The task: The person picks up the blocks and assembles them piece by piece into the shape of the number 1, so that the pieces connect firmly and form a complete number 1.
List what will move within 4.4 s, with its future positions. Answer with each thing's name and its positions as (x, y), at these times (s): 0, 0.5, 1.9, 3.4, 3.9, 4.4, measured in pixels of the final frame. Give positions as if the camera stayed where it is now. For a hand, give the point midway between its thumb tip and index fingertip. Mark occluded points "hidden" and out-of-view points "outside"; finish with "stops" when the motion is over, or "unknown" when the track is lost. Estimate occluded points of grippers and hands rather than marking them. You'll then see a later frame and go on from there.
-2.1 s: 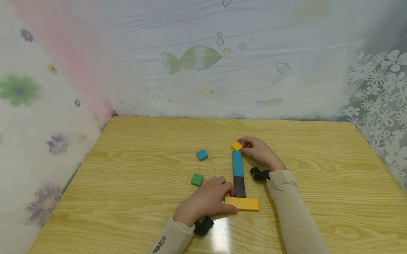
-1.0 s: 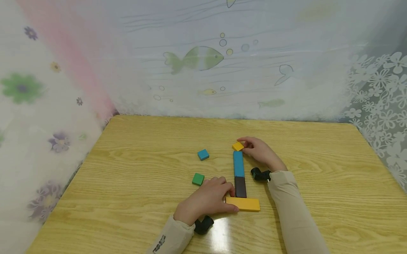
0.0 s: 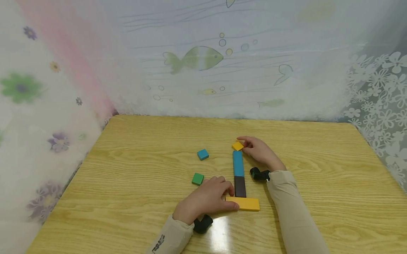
green square block: (198, 179) (198, 179) (198, 178) (204, 173) (205, 172) (216, 157)
left hand: (233, 202) (225, 189) (197, 180) (203, 175) (205, 174) (217, 159)

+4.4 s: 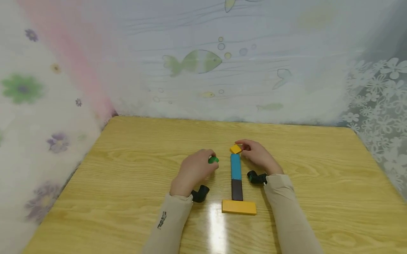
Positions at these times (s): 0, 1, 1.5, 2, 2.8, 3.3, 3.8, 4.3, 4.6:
green square block: (213, 160) (226, 148) (226, 150) stops
left hand: (215, 162) (225, 148) (224, 149) (223, 152) (226, 154) (226, 154) (225, 154) (223, 147) (215, 145)

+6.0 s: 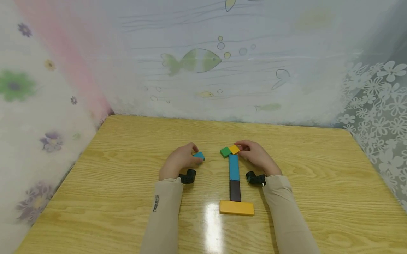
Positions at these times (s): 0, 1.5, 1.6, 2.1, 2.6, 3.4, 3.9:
small blue square block: (199, 156) (215, 156) (216, 156) (218, 156) stops
left hand: (199, 156) (215, 157) stops

